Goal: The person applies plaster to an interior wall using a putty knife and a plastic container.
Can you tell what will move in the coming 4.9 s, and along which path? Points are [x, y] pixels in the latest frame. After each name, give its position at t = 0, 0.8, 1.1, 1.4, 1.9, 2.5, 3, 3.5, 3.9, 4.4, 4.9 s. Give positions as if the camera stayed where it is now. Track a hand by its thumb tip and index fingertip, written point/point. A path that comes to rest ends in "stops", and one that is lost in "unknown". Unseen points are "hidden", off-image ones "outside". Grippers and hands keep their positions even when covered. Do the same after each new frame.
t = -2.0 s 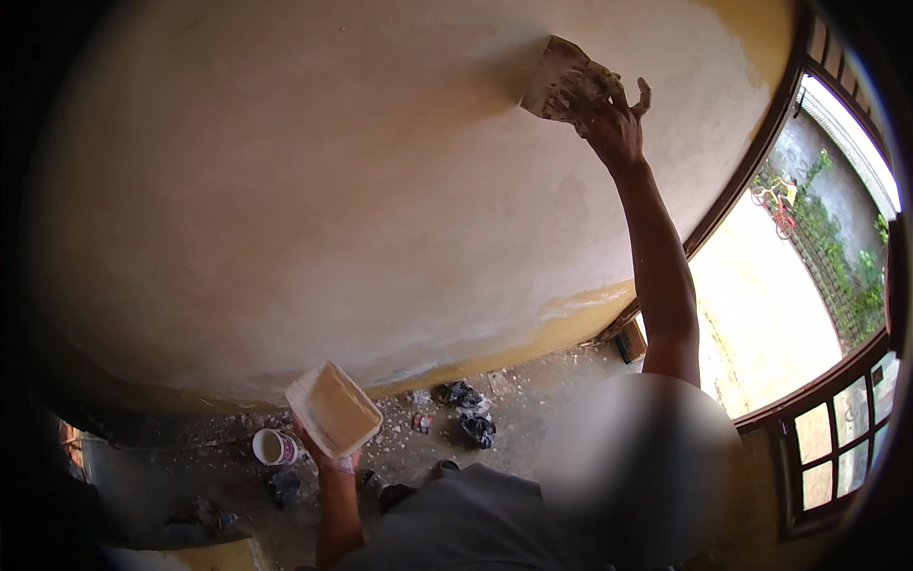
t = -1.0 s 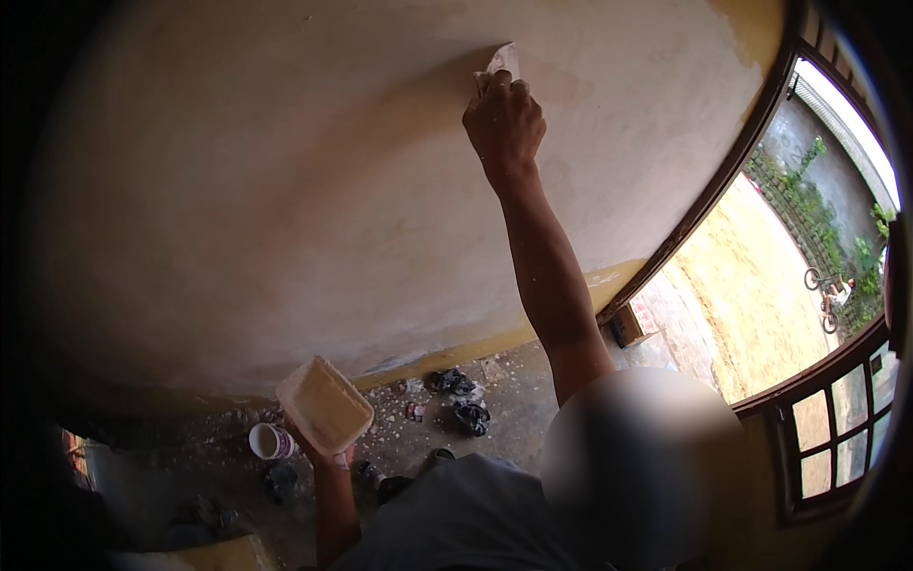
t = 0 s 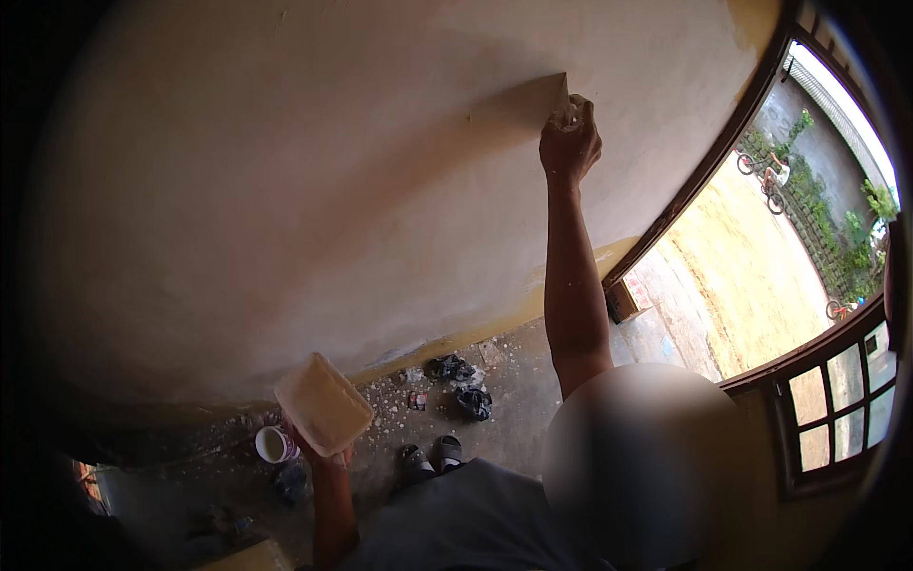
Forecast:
plaster-covered putty knife: [562, 104] [553, 162] [427, 118] [531, 55] [577, 111] [524, 97] [545, 158] [522, 91] [512, 50] [556, 112] [583, 159]
rectangular plastic plaster container: [324, 404] [307, 398] [316, 396] [330, 391] [353, 388] [361, 390] [357, 387] [347, 396] [328, 405] [336, 397] [341, 407]
left hand: [286, 406]/[303, 380] [266, 405]/[283, 378] [275, 406]/[290, 375] [288, 396]/[306, 368] [314, 395]/[331, 360] [320, 399]/[333, 366] [315, 399]/[330, 362] [307, 408]/[320, 375] [289, 420]/[300, 384] [293, 414]/[313, 375] [301, 423]/[313, 385]
right hand: [560, 113]/[571, 103] [535, 167]/[551, 154] [431, 163]/[437, 135] [518, 101]/[508, 78] [554, 151]/[555, 126] [511, 129]/[523, 114] [539, 179]/[539, 162] [512, 123]/[527, 105] [521, 82]/[507, 58] [559, 47]/[561, 20] [576, 170]/[580, 158]

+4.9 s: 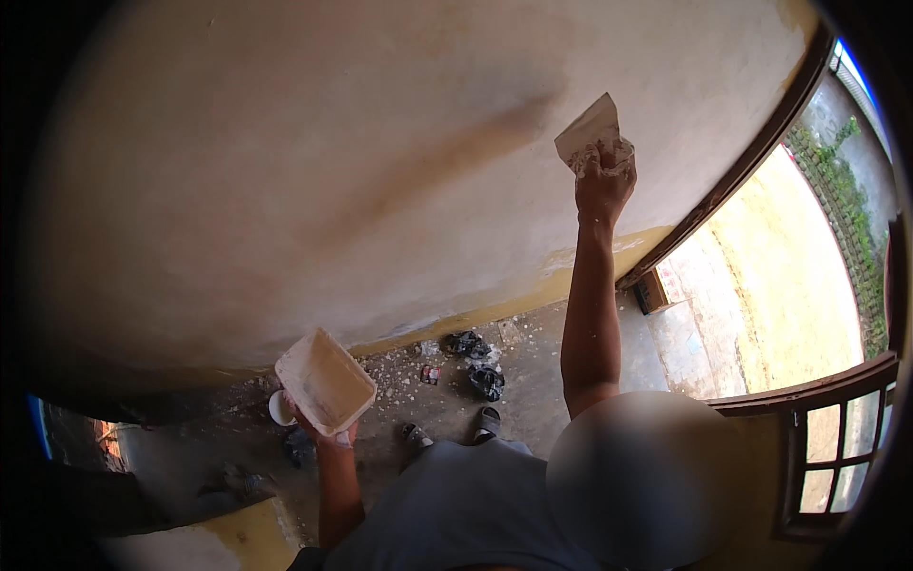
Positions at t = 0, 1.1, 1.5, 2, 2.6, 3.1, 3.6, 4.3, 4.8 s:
plaster-covered putty knife: [592, 136] [349, 104] [193, 131] outside [198, 114] [211, 201] [199, 17] outside [210, 10]
rectangular plastic plaster container: [325, 383] [270, 392] [258, 391] [256, 394] [253, 393] [255, 396] [255, 395] [254, 401] [254, 404]
left hand: [284, 395]/[301, 359] [238, 402]/[250, 374] [228, 397]/[241, 369] [227, 401]/[241, 373] [220, 402]/[235, 371] [224, 403]/[238, 375] [223, 403]/[239, 373] [223, 408]/[235, 377] [227, 420]/[236, 387]
right hand: [583, 148]/[588, 134] [322, 139]/[338, 108] [204, 173]/[197, 147] outside [224, 151]/[198, 133] [224, 209]/[199, 201] outside outside [227, 2]/[213, 11]

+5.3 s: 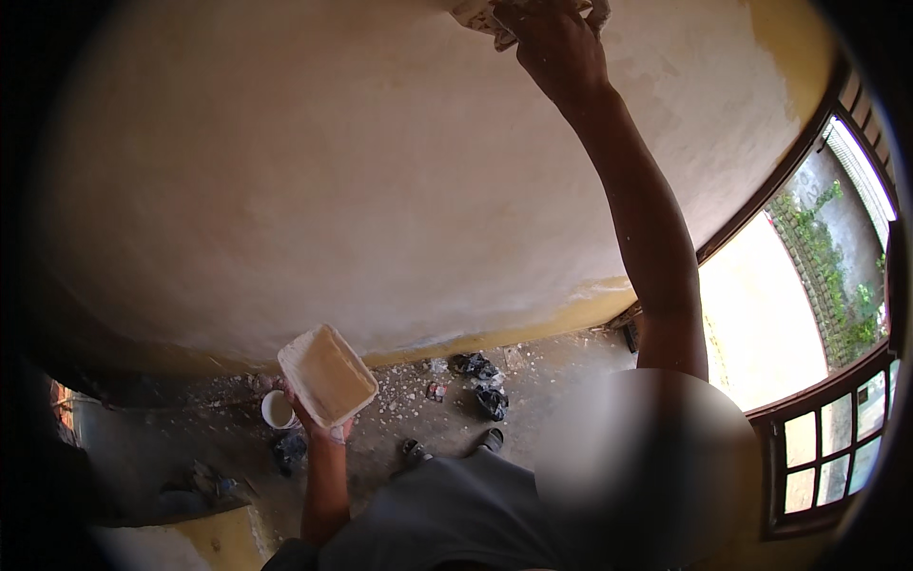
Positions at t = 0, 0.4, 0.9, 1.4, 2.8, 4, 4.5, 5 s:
plaster-covered putty knife: [492, 14] [503, 225] [522, 186] [424, 215] [487, 269] [585, 244] [502, 246] [490, 290]
rectangular plastic plaster container: [328, 377] [345, 375] [351, 372] [357, 366] [404, 342] [499, 308] [492, 320] [467, 308]
left hand: [285, 378]/[305, 349] [306, 376]/[326, 349] [310, 364]/[331, 340] [320, 358]/[341, 337] [360, 330]/[391, 313] [455, 295]/[490, 277] [446, 305]/[483, 289] [427, 296]/[457, 281]
right hand: [521, 26]/[506, 17] [510, 246]/[506, 222] [521, 194]/[525, 178] [446, 232]/[434, 213] [498, 290]/[503, 271] [597, 234]/[599, 229] [510, 225]/[509, 213] [513, 290]/[517, 264]

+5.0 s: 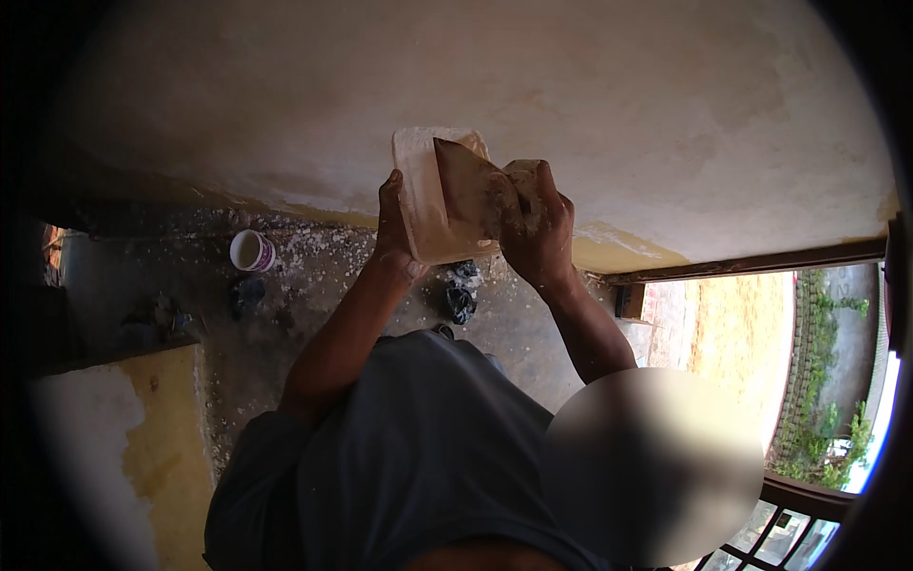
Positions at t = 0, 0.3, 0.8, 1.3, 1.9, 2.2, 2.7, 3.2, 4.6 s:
plaster-covered putty knife: [474, 186] [496, 168] [466, 188] [453, 198] [445, 212] [447, 201] [445, 203] [454, 200] [482, 202]
rectangular plastic plaster container: [444, 197] [454, 202] [453, 197] [453, 203] [453, 210] [454, 210] [452, 213] [454, 212] [487, 216]
left hand: [397, 167]/[446, 161] [400, 167]/[454, 165] [417, 169]/[457, 162] [419, 179]/[459, 171] [417, 185]/[458, 175] [420, 187]/[454, 175] [416, 189]/[456, 181] [419, 188]/[456, 176] [450, 175]/[502, 182]
right hand: [504, 196]/[522, 166] [523, 184]/[535, 160] [491, 182]/[505, 170] [471, 186]/[481, 166] [458, 193]/[470, 174] [457, 188]/[467, 164] [464, 183]/[475, 164] [468, 184]/[480, 173] [497, 187]/[501, 184]

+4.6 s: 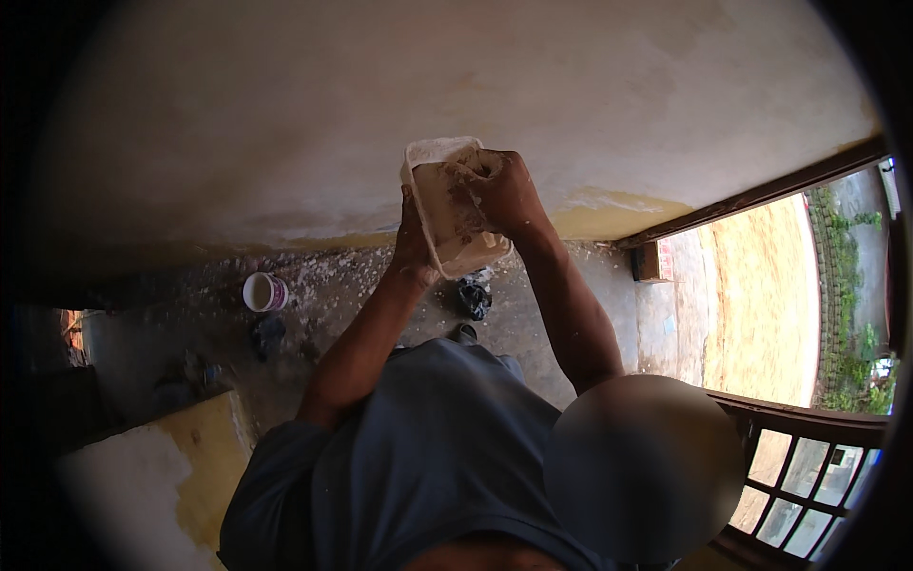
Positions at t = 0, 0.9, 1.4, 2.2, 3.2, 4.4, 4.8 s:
plaster-covered putty knife: [448, 194] [593, 178] [588, 190] [652, 162] [611, 150] [573, 218] [545, 191]
rectangular plastic plaster container: [455, 207] [416, 223] [358, 295] [386, 273] [363, 280] [409, 264] [418, 262]
left hand: [408, 177]/[464, 170] [376, 210]/[411, 189] [329, 303]/[352, 272] [333, 278]/[371, 233] [308, 290]/[355, 245] [356, 274]/[404, 233] [364, 271]/[411, 227]
right hand: [458, 176]/[463, 172] [599, 188]/[599, 182] [597, 188]/[595, 187] [656, 170]/[661, 162] [622, 147]/[619, 145] [568, 222]/[574, 230] [544, 193]/[546, 188]

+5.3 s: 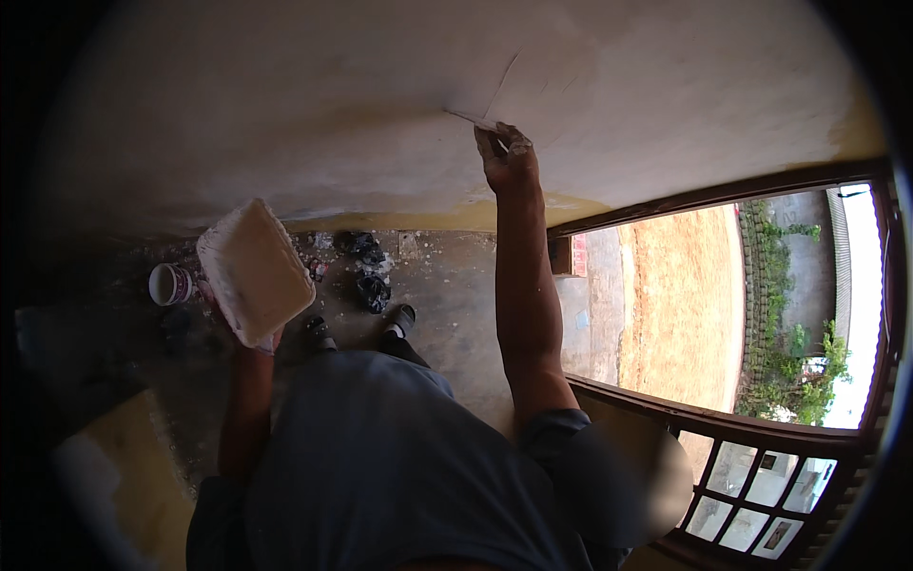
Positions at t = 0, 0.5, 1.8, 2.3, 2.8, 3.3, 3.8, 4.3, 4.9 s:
plaster-covered putty knife: [482, 124] hidden [572, 104] [680, 111] [515, 151] [529, 167] [534, 150] [407, 208] [401, 238]
rectangular plastic plaster container: [255, 273] [245, 273] [276, 250] [276, 253] [275, 256] [292, 256] [294, 251] [368, 228] [404, 248]
left hand: [199, 291]/[249, 236] [200, 285]/[240, 230] [224, 257]/[271, 217] unknown
right hand: [505, 124]/[500, 124] [771, 100]/[755, 81] [592, 94]/[582, 95] [682, 133]/[685, 127] [493, 167]/[507, 161] [539, 170]/[534, 171] [522, 168]/[533, 157] [426, 216]/[439, 163] [412, 238]/[422, 210]

